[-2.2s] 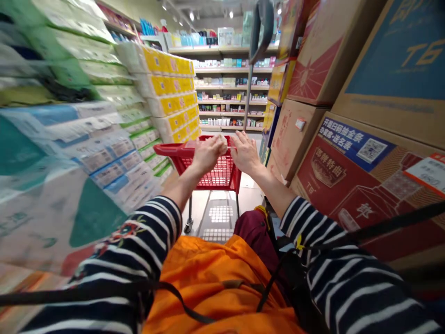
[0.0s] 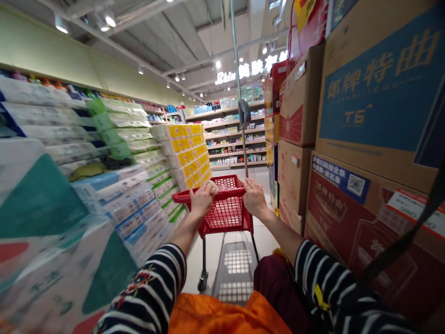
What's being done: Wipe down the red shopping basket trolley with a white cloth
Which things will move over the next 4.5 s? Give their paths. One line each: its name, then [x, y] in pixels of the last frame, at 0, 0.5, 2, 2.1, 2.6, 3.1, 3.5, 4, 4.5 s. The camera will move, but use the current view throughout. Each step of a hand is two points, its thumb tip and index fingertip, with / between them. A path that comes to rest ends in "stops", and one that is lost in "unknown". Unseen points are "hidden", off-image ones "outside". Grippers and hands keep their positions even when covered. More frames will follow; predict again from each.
red shopping trolley: [224, 207] [219, 208] [216, 216] [213, 216] [208, 212] [210, 214] [211, 213] [213, 209] [217, 202]
white cloth: [213, 188] [203, 188] [201, 202] [207, 201] hidden hidden hidden [222, 197] [236, 192]
left hand: [216, 193]/[217, 186] [205, 191]/[206, 183] [211, 212]/[208, 201] [211, 212]/[209, 197] [217, 212]/[211, 193] [216, 224]/[219, 208] [211, 226]/[216, 213] [222, 206]/[221, 195] [237, 193]/[236, 191]
right hand: [247, 194]/[242, 182] [234, 194]/[231, 184] [224, 200]/[211, 194] [217, 203]/[205, 198] [231, 198]/[220, 196] [224, 199]/[221, 197] [224, 206]/[222, 199] [225, 207]/[221, 200] [248, 195]/[243, 187]

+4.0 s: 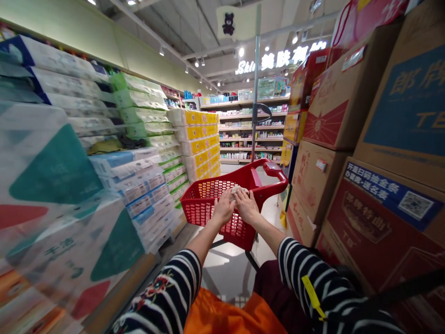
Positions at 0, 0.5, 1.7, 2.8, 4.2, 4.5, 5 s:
red shopping trolley: [224, 202] [227, 198] [223, 212] stops
white cloth: [234, 192] [249, 189] [186, 215] [232, 202] [257, 185] [255, 188] [238, 197]
left hand: [234, 201]/[233, 189] [250, 189]/[249, 187] [185, 225]/[184, 214] [225, 217]/[222, 203] [194, 228]/[193, 212] [194, 228]/[192, 212] [183, 235]/[176, 219]
right hand: [236, 202]/[233, 195] [261, 194]/[257, 184] [242, 211]/[240, 200] [230, 209]/[226, 207] [261, 189]/[255, 181] [258, 190]/[254, 183] [243, 201]/[238, 190]

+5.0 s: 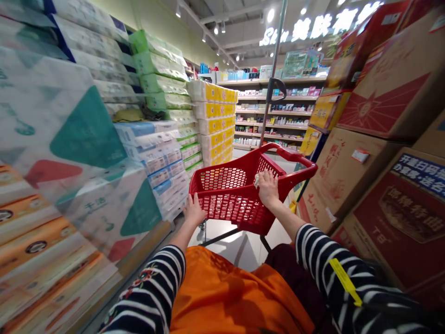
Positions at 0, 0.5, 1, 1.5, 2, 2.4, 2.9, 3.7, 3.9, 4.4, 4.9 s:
white cloth: [258, 180] [197, 192] [207, 195] [217, 200] [228, 210] [234, 204] [252, 199] [261, 206] [261, 199] [249, 201] [236, 192]
left hand: [201, 209]/[194, 193] [188, 230]/[184, 212] [197, 225]/[194, 207] [211, 224]/[210, 206] [220, 226]/[220, 208] [228, 224]/[228, 207] [244, 217]/[244, 200] [254, 217]/[257, 200] [251, 214]/[253, 197] [244, 211]/[246, 194] [228, 206]/[229, 191]
right hand: [264, 184]/[259, 173] [197, 204]/[190, 198] [209, 207]/[202, 201] [220, 213]/[213, 207] [231, 219]/[225, 214] [237, 215]/[230, 209] [255, 208]/[248, 200] [263, 215]/[257, 208] [263, 209]/[256, 202] [249, 210]/[242, 203] [236, 204]/[230, 197]

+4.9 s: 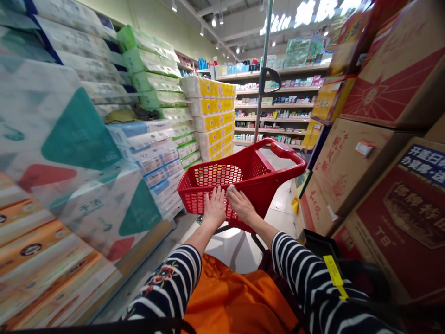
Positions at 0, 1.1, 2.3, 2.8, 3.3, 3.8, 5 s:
red shopping trolley: [233, 184] [234, 196] [247, 189] [246, 190] [246, 189] [253, 185] [247, 183]
white cloth: [231, 191] [260, 178] [239, 194] [236, 195] [236, 194] [239, 196] [247, 202]
left hand: [222, 206]/[223, 190] [208, 214]/[208, 196] [224, 222]/[223, 201] [226, 223]/[223, 201] [220, 220]/[221, 201] [231, 222]/[230, 201] [221, 220]/[221, 202]
right hand: [231, 204]/[225, 197] [259, 182]/[255, 177] [243, 200]/[234, 192] [241, 203]/[231, 193] [238, 199]/[233, 190] [243, 199]/[236, 190] [250, 204]/[244, 196]

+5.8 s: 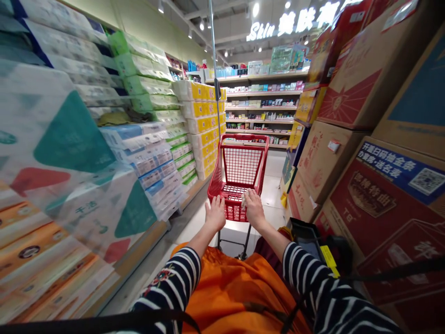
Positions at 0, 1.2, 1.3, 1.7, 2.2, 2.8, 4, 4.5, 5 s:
red shopping trolley: [238, 178] [234, 179] [234, 179] [233, 176] [230, 176] [229, 178] [228, 178] [231, 179] [239, 177]
white cloth: [245, 199] [243, 197] [244, 196] [219, 195] [219, 204] [228, 208] [211, 209] [235, 197] [227, 198]
left hand: [221, 214]/[223, 198] [208, 211]/[213, 197] [209, 211]/[214, 195] [202, 220]/[203, 204] [207, 231]/[209, 212] [215, 229]/[217, 210] [200, 220]/[202, 202] [204, 210]/[206, 195] [220, 210]/[222, 198]
right hand: [248, 203]/[243, 193] [245, 203]/[238, 194] [249, 203]/[242, 194] [226, 203]/[218, 197] [225, 217]/[217, 212] [234, 215]/[225, 210] [212, 216]/[206, 210] [239, 201]/[234, 194] [226, 202]/[224, 194]

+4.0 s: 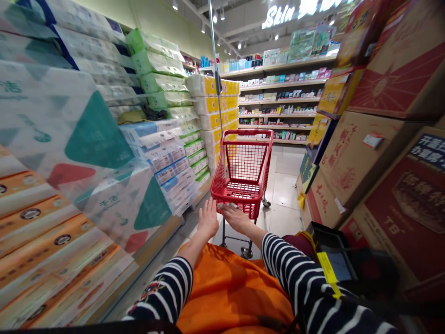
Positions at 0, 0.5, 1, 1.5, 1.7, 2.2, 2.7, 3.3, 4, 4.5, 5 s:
red shopping trolley: [242, 176] [245, 177] [254, 175] [256, 177] [253, 174] [245, 176] [240, 179] [236, 180] [234, 181] [235, 180] [238, 180]
white cloth: [224, 208] [249, 197] [240, 197] [261, 197] [258, 197] [272, 196] [271, 196] [269, 194] [266, 196] [256, 192] [242, 181]
left hand: [212, 219]/[214, 200] [216, 208]/[219, 193] [232, 209]/[235, 197] [239, 213]/[241, 197] [242, 215]/[244, 199] [252, 208]/[258, 193] [246, 202]/[253, 187] [271, 194]/[269, 190] [268, 197]/[267, 192] [257, 194]/[259, 187] [244, 184]/[245, 180]
right hand: [225, 215]/[218, 208] [253, 201]/[248, 193] [239, 201]/[237, 193] [264, 198]/[260, 189] [259, 201]/[254, 191] [278, 197]/[271, 189] [276, 200]/[272, 187] [268, 203]/[275, 183] [268, 206]/[271, 188] [265, 208]/[265, 189] [271, 205]/[271, 189]

